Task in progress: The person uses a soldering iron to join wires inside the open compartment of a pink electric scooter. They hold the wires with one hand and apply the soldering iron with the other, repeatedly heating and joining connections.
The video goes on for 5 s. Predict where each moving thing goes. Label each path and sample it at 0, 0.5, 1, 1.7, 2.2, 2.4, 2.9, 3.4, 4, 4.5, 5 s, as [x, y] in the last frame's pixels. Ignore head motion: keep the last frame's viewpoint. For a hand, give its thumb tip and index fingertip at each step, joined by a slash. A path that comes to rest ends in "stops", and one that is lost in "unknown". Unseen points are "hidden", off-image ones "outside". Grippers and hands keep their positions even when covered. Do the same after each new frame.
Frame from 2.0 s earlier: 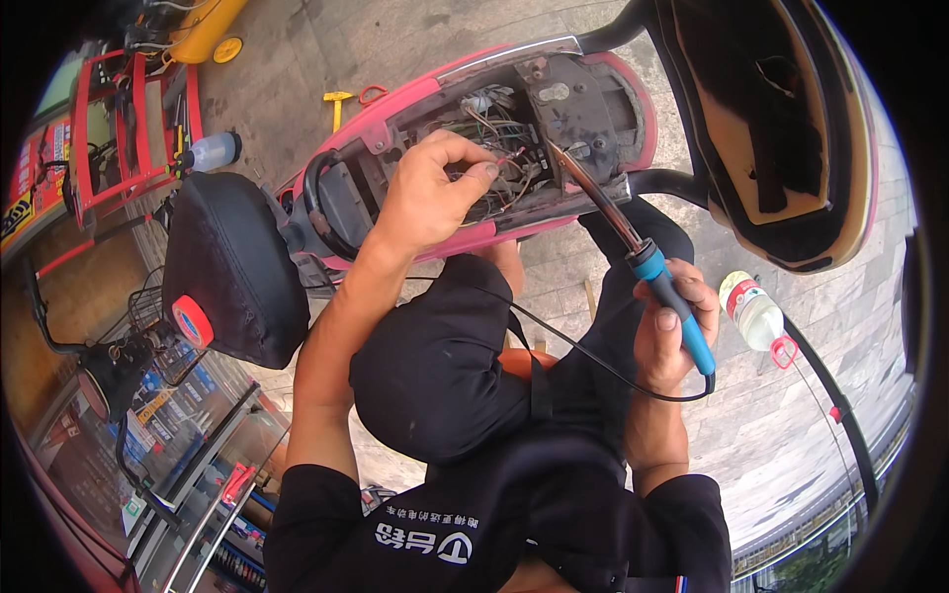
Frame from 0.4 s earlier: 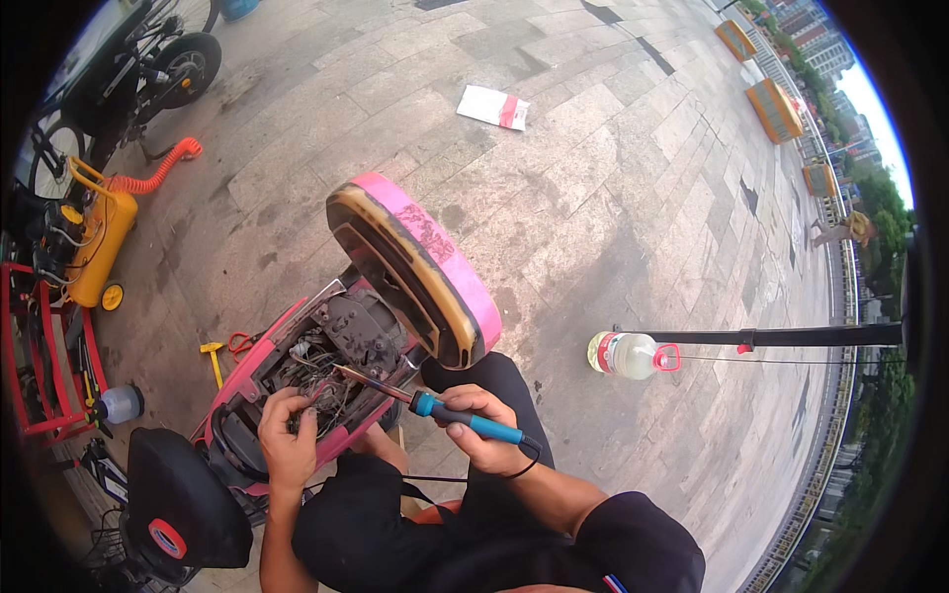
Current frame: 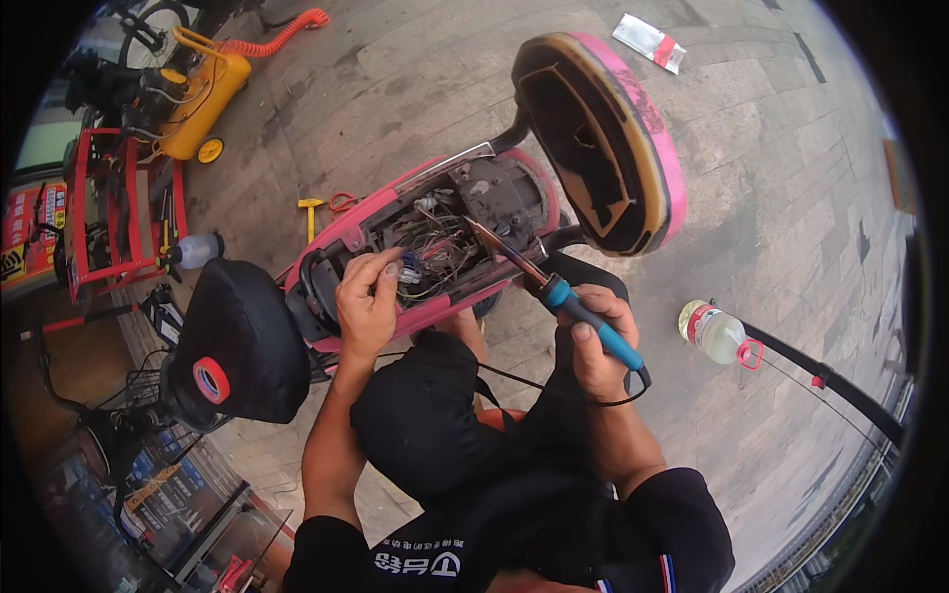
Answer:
soldering iron with blue handle: [556, 294] [562, 287] [548, 282] [538, 270] stops
thin silver solder wire: [403, 256] [362, 251] [388, 235] [424, 235] [426, 238] [428, 237] [429, 238] [430, 239] [431, 240] stops
left hand: [390, 267]/[394, 253] [357, 258]/[359, 238] [379, 242]/[378, 231] [409, 243]/[405, 236] [413, 246]/[409, 239] [414, 246]/[411, 239] [414, 246]/[410, 240] [416, 246]/[412, 241] [418, 246]/[413, 241] [422, 245]/[418, 240] [424, 247]/[423, 241]
right hand: [573, 327]/[583, 303] [581, 326]/[591, 298] [565, 322]/[573, 300] [567, 294]/[574, 266] [560, 293]/[568, 267] stops

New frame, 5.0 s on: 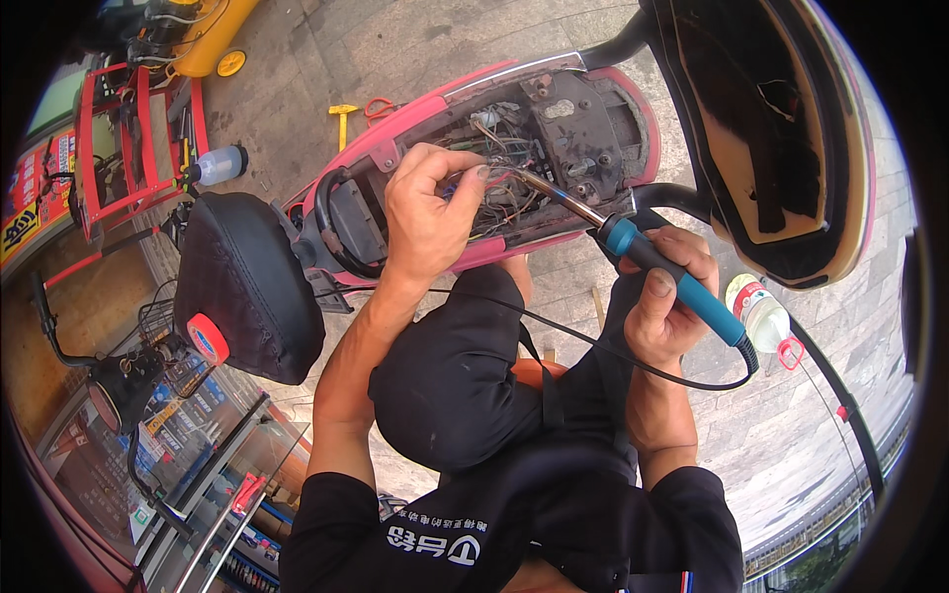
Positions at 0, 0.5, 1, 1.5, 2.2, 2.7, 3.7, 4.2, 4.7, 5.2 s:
soldering iron with blue handle: [619, 235] [619, 236] [618, 237] [618, 241] [639, 237] [641, 233] [645, 254] [637, 260] [626, 259] [628, 261]
thin silver solder wire: [495, 168] [497, 168] [498, 172] [491, 168] [484, 162] [485, 162] [437, 161] [438, 173] [502, 162] [493, 161]
left hand: [478, 173]/[476, 165] [481, 175]/[479, 164] [480, 178]/[479, 167] [474, 172]/[470, 163] [467, 168]/[460, 158] [465, 170]/[462, 163] [426, 163]/[427, 159] [425, 174]/[426, 171] [481, 173]/[483, 158] [470, 167]/[468, 158]

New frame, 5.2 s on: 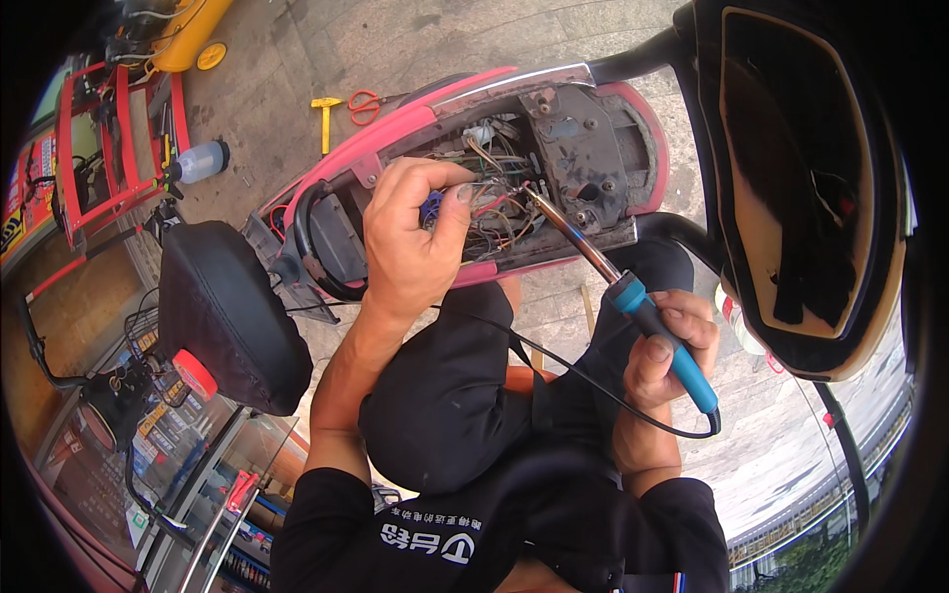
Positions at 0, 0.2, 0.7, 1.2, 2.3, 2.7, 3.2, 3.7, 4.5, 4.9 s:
soldering iron with blue handle: [626, 294] [626, 294] [622, 285] [629, 288] [623, 287] [617, 273] [652, 312] [662, 327] [627, 301] [641, 316]
thin silver solder wire: [486, 182] [478, 183] [475, 185] [474, 185] [479, 183] [478, 184] [439, 179] [394, 226] [416, 198] [426, 181]
left hand: [461, 188]/[459, 178] [456, 189]/[452, 178] [452, 191]/[451, 182] [450, 192]/[449, 183] [457, 191]/[456, 182] [458, 193]/[457, 182] [421, 186]/[426, 173] [382, 225]/[387, 211] [398, 204]/[408, 188] [423, 191]/[404, 194]
right hand: [649, 345]/[667, 313] [648, 344]/[666, 313] [644, 332]/[664, 304] [650, 339]/[669, 308] [630, 338]/[666, 319] [626, 319]/[660, 301] [660, 374]/[693, 345] [682, 388]/[700, 349] [640, 351]/[662, 327] [653, 366]/[674, 338]

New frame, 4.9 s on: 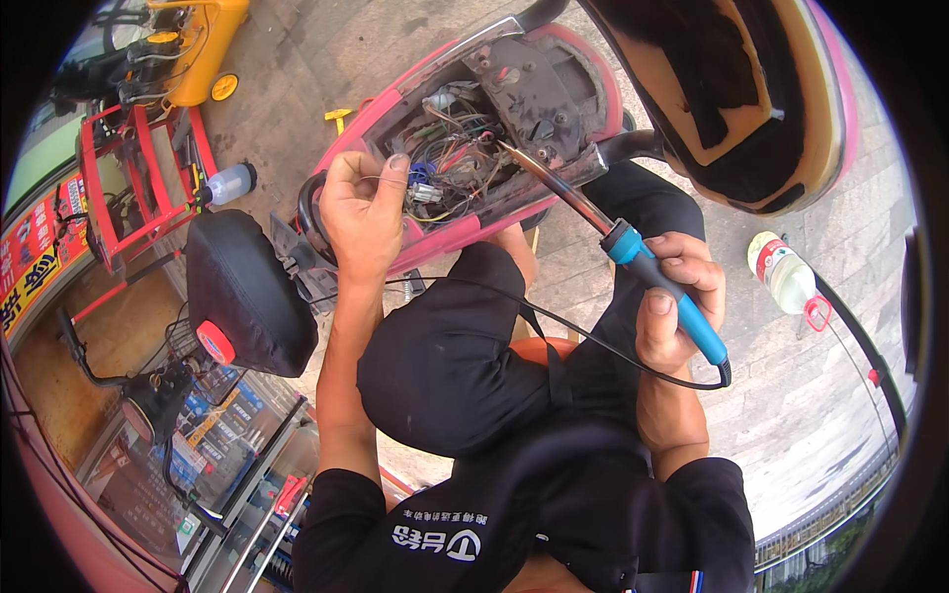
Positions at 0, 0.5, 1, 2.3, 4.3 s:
soldering iron with blue handle: [623, 243] [607, 230] [606, 227] [572, 200] [576, 198]
thin silver solder wire: [402, 153] [406, 138] [431, 153] [437, 133] [441, 136]
left hand: [400, 161]/[385, 166] [399, 142]/[397, 125] [427, 160]/[429, 150] [419, 136]/[417, 129] [421, 147]/[427, 124]
right hand: [645, 295]/[667, 265] [635, 283]/[652, 253] [634, 279]/[652, 246] [604, 240]/[621, 215] [608, 235]/[627, 213]

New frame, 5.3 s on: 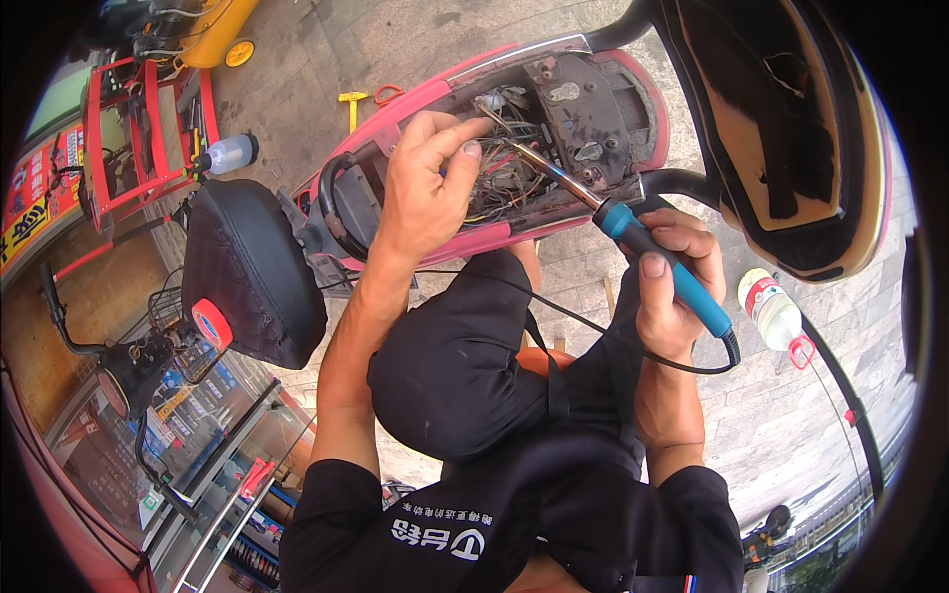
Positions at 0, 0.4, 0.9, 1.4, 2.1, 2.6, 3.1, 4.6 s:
left hand: [477, 145]/[483, 122] [468, 144]/[463, 133] [463, 141]/[459, 130] [459, 138]/[457, 125] [463, 141]/[454, 136] [467, 146]/[459, 139] [468, 144]/[459, 137] [474, 149]/[468, 140]

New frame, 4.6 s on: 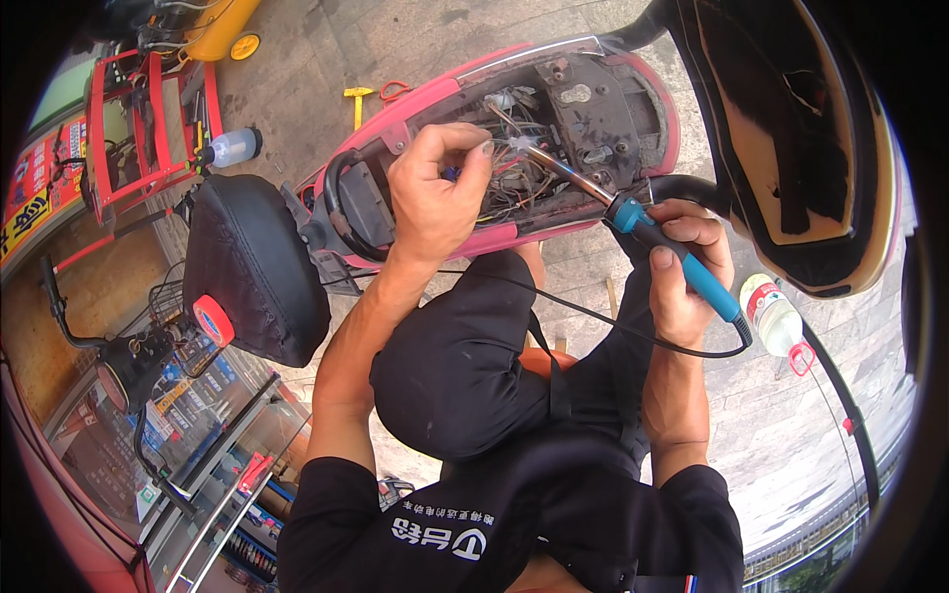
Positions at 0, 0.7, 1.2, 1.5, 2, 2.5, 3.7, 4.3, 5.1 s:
soldering iron with blue handle: [624, 215] [622, 215] [627, 221] [633, 225] [631, 224] [643, 237] [684, 281] [687, 282] [659, 258]
thin silver solder wire: [501, 144] [503, 143] [501, 145] [499, 141] [488, 137] [438, 124] [487, 142] [520, 155] [525, 166]
left hand: [482, 149]/[477, 140] [485, 150]/[481, 141] [484, 151]/[479, 140] [481, 147]/[472, 135] [472, 142]/[462, 132] [423, 126]/[415, 119] [473, 144]/[470, 136] [504, 166]/[504, 158] [518, 205]/[516, 202]
right hand: [653, 252]/[670, 230] [647, 253]/[666, 231] [650, 263]/[668, 239] [654, 266]/[673, 244] [653, 267]/[671, 242] [667, 282]/[682, 258] [709, 337]/[722, 305] [706, 333]/[721, 304] [684, 301]/[699, 283]

